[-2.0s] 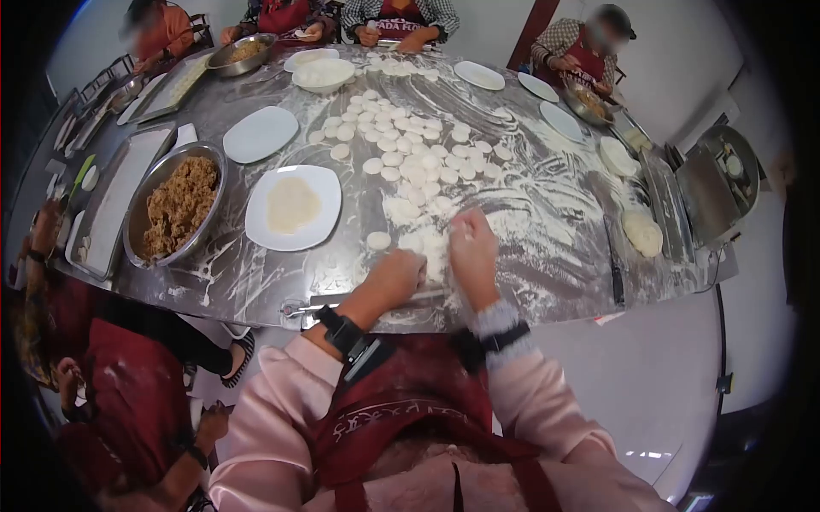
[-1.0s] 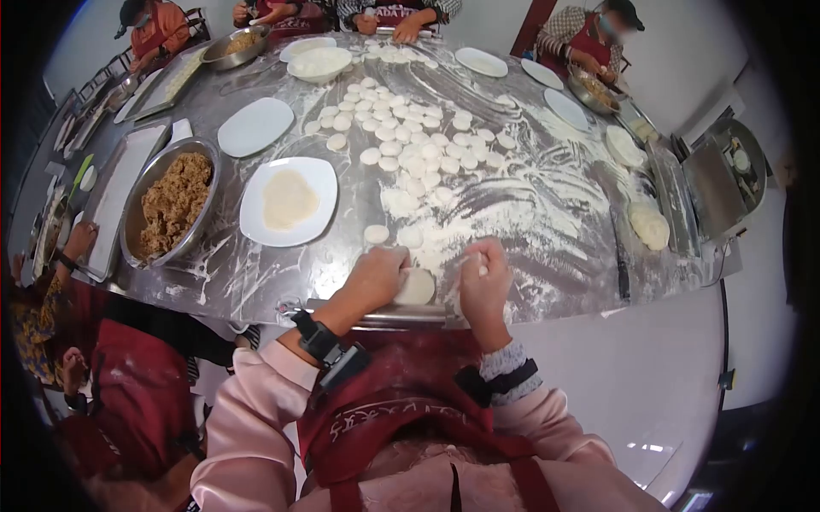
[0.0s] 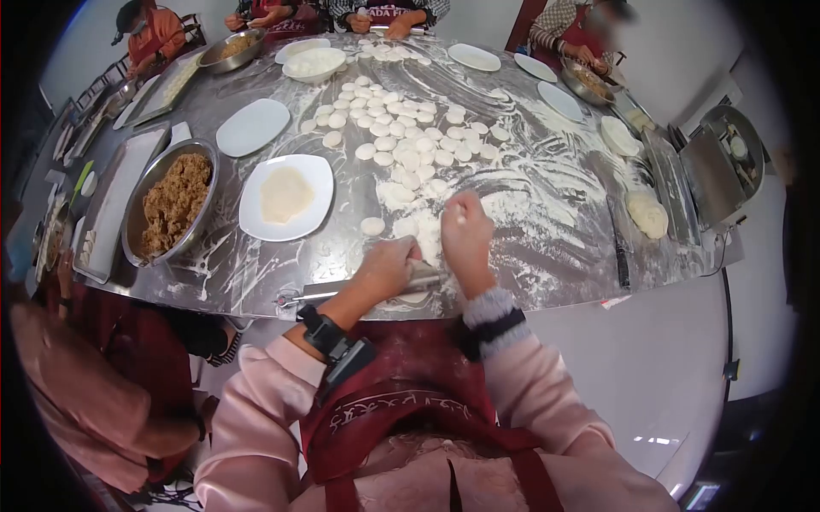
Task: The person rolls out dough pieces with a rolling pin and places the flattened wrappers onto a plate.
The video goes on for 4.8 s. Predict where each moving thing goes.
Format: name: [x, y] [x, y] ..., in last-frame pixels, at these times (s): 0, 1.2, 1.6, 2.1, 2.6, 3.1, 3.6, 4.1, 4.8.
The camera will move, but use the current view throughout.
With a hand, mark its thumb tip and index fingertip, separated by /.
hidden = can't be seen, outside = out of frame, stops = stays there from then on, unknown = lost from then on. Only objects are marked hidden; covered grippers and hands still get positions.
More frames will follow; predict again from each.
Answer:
steel rolling pin: [374, 284] [375, 302] [370, 298] [372, 299] [374, 300] [373, 296] [373, 301] [374, 301] [371, 281]
round white dough piece: [414, 284] [407, 275] [405, 276] [274, 184] stops
round white dough piece: [372, 227] [372, 227] [372, 227] [372, 226] [410, 275] [412, 277] [409, 280] [412, 278] [419, 266]
left hand: [410, 262]/[413, 258] [406, 261]/[408, 255] [410, 270]/[408, 256] [366, 225]/[372, 209] [406, 273]/[410, 263] [414, 264]/[412, 261] [405, 265]/[402, 261] [402, 263]/[400, 263] [409, 250]/[408, 247]
right hand: [454, 206]/[453, 207] [467, 242]/[464, 239] [463, 230]/[459, 228] [462, 232]/[458, 228] [462, 237]/[459, 234] [460, 229]/[456, 229] [465, 238]/[463, 236] [462, 237]/[460, 234] [451, 206]/[449, 205]

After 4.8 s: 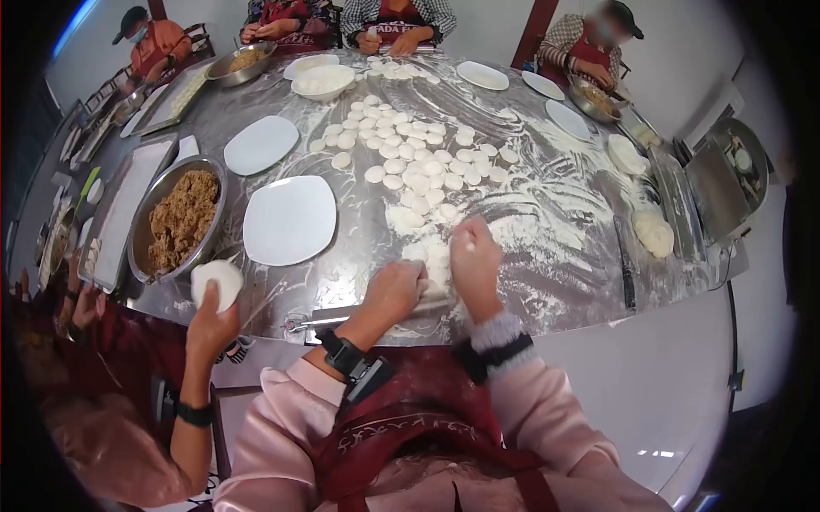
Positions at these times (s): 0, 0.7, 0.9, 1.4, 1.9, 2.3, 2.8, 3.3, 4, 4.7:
steel rolling pin: [381, 308] [382, 313] [382, 310] [383, 327] [383, 329] [379, 328] [385, 323] [385, 331] [378, 308] [383, 323]
round white dough piece: [428, 293] [427, 297] [429, 292] [423, 300] [415, 305] [420, 307] [269, 214] stops
round white dough piece: [415, 252] [415, 252] [415, 252] [415, 252] [415, 252] [415, 252] [416, 256] [409, 290] [417, 304] [422, 299]
left hand: [419, 277]/[418, 274] [415, 285]/[416, 280] [418, 278]/[419, 273] [419, 283]/[419, 280] [408, 285]/[410, 281] [411, 291]/[410, 288] [404, 254]/[412, 240] [407, 293]/[406, 285] [420, 284]/[416, 283] [416, 288]/[413, 283]
right hand: [462, 235]/[459, 234] [466, 241]/[462, 237] [465, 238]/[462, 234] [471, 265]/[471, 261] [476, 278]/[474, 274] [472, 262]/[467, 259] [471, 254]/[467, 250] [471, 266]/[468, 263] [461, 229]/[458, 228] [469, 255]/[467, 252]

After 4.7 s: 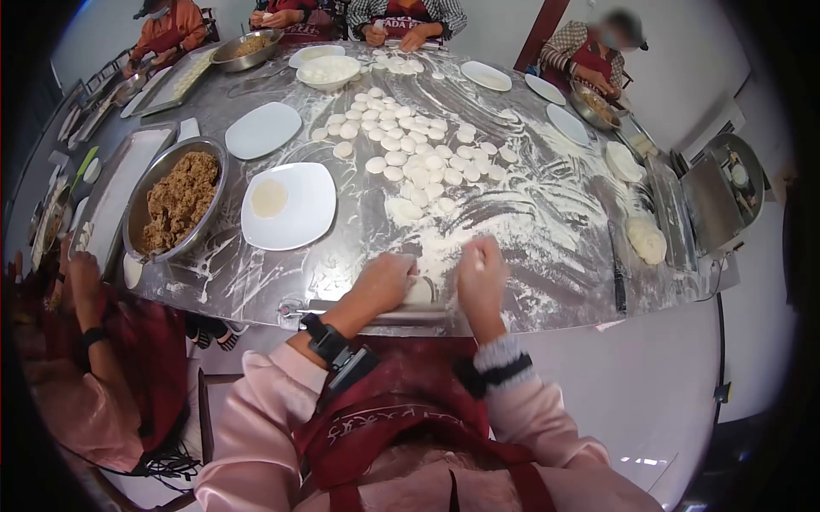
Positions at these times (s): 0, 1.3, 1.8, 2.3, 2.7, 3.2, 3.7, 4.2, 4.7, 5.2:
steel rolling pin: [379, 311] [378, 307] [380, 315] [379, 319] [379, 321] [378, 320] [379, 300] [375, 294] [379, 313] [379, 311]
round white dough piece: [418, 291] [426, 289] [420, 293] [415, 292] [406, 292] [406, 291] [417, 287] [421, 277] [317, 210] [308, 194]
round white dough piece: hidden [410, 211] [410, 211] [410, 211] [410, 211] [410, 211] [410, 211] [410, 211] [410, 211] [390, 234]
left hand: [413, 278]/[410, 274] [414, 273]/[414, 270] [409, 278]/[410, 274] [410, 278]/[413, 270] [408, 276]/[410, 268] [398, 271]/[400, 268] [408, 275]/[413, 269] [421, 272]/[423, 265] [312, 197]/[310, 181] [398, 248]/[397, 236]
right hand: [468, 248]/[466, 244] [467, 239]/[465, 238] [471, 254]/[469, 251] [472, 263]/[470, 261] [475, 263]/[473, 259] [472, 259]/[470, 257] [465, 234]/[463, 229] [459, 215]/[456, 213] [470, 254]/[467, 248] [468, 254]/[465, 247]

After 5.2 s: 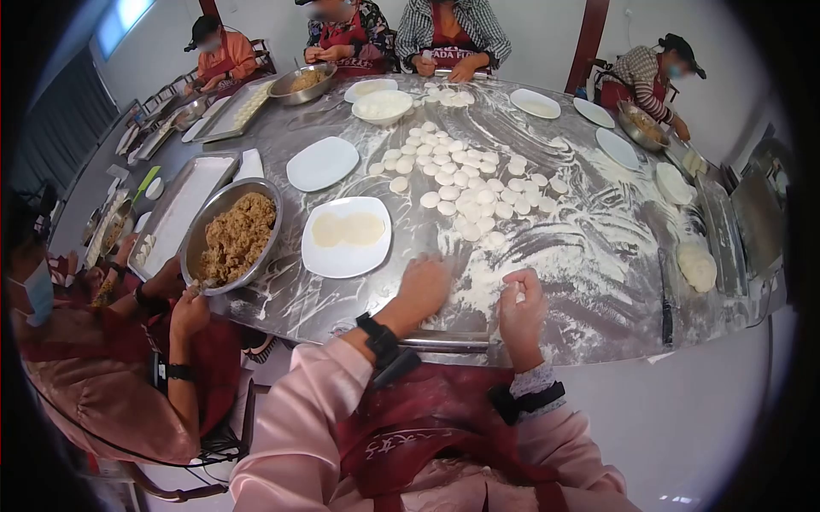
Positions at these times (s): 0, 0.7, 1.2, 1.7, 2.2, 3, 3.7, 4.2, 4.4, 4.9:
steel rolling pin: [424, 339] [422, 321] [424, 319] [424, 328] [425, 343] [425, 329] [423, 326] [420, 342] [426, 336] [433, 336]
round white dough piece: [439, 268] [463, 314] [462, 326] [465, 323] [463, 322] [471, 318] [468, 316] [393, 256] [333, 222] [330, 222]
round white dough piece: hidden [470, 232] [470, 232] [470, 232] [470, 232] [470, 232] [470, 232] [470, 232] [470, 232] [442, 275]
left hand: [447, 280]/[447, 269] [473, 301]/[471, 298] [462, 299]/[462, 297] [464, 308]/[463, 303] [457, 305]/[458, 301] [461, 303]/[464, 296] [459, 304]/[463, 300] [377, 251]/[372, 234] [377, 235]/[369, 209] [437, 287]/[445, 272]
right hand: [511, 288]/[508, 282] [500, 247]/[498, 246] [500, 247]/[498, 243] [507, 269]/[507, 266] [513, 290]/[512, 288] [507, 268]/[506, 264] [505, 260]/[503, 258] [511, 289]/[509, 286] [511, 278]/[510, 273] [512, 281]/[510, 277]

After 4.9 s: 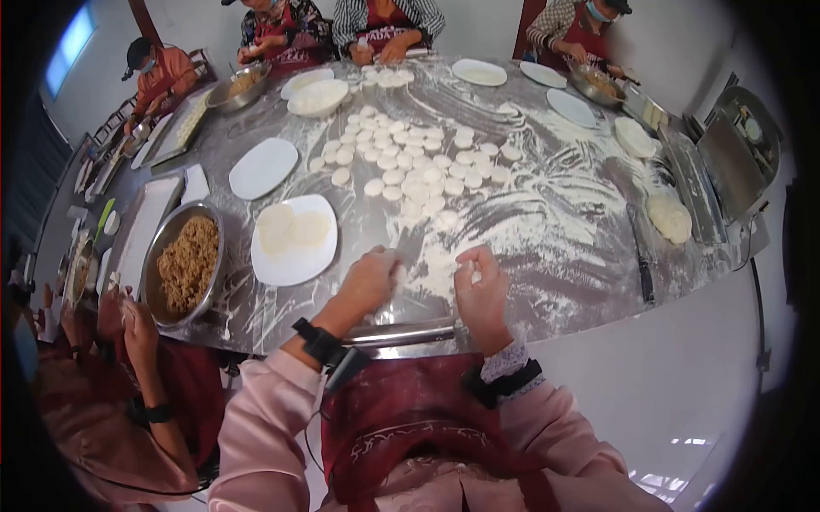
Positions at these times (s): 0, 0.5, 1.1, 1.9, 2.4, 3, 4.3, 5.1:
steel rolling pin: [391, 334] [382, 348] [379, 318] [384, 346] [385, 345] [383, 335] [385, 346] [381, 325]
round white dough piece: [395, 265] [415, 315] [414, 310] [416, 316] [416, 314] [417, 313] [400, 309] [419, 312]
left hand: [391, 279]/[397, 262] [413, 306]/[420, 298] [423, 287]/[418, 283] [406, 303]/[403, 300] [402, 300]/[402, 295] [405, 305]/[409, 297] [396, 296]/[396, 287] [414, 295]/[416, 287]
right hand: [466, 264]/[464, 259] [463, 285]/[459, 282] [446, 227]/[448, 226] [473, 294]/[472, 291] [470, 278]/[468, 279] [465, 264]/[463, 262] [473, 281]/[470, 277] [455, 241]/[454, 240]

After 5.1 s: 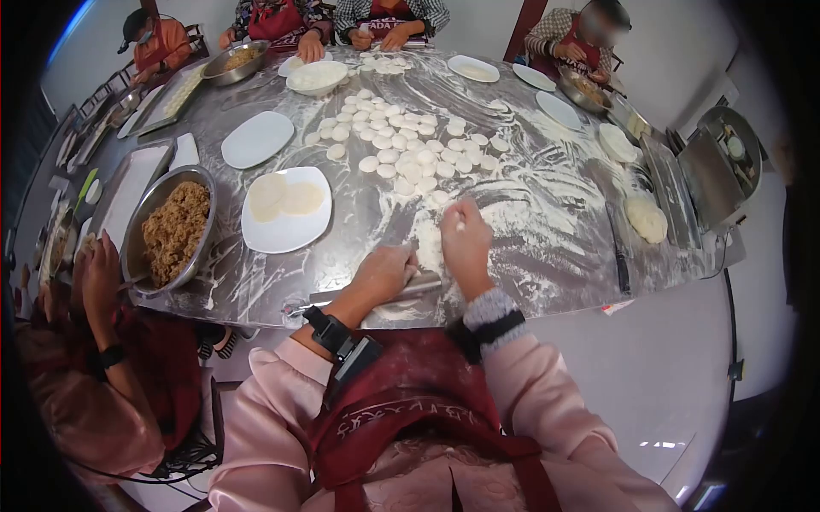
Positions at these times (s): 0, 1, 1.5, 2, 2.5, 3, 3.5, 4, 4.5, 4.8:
steel rolling pin: [377, 292] [377, 289] [381, 312] [381, 310] [380, 310] [380, 310] [379, 314] [378, 310] [389, 308] [386, 306]
round white dough piece: [413, 282] [413, 282] [408, 278] [415, 285] [418, 286] [414, 281] [389, 227] [274, 196] stops
small bunch of dough pieces: hidden hidden hidden [405, 185] [405, 185] [405, 185] [405, 185] [405, 185] [410, 172] [407, 236]
left hand: [407, 265]/[409, 258] [413, 262]/[416, 256] [405, 260]/[407, 251] [403, 267]/[398, 261] [413, 269]/[410, 264] [408, 264]/[408, 261] [367, 205]/[375, 204] [379, 238]/[374, 218] [419, 200]/[420, 179] [384, 252]/[396, 234]
right hand: [452, 212]/[451, 211] [450, 212]/[450, 210] [467, 250]/[465, 245] [467, 254]/[466, 250] [467, 253]/[465, 250] [467, 251]/[465, 249] stops

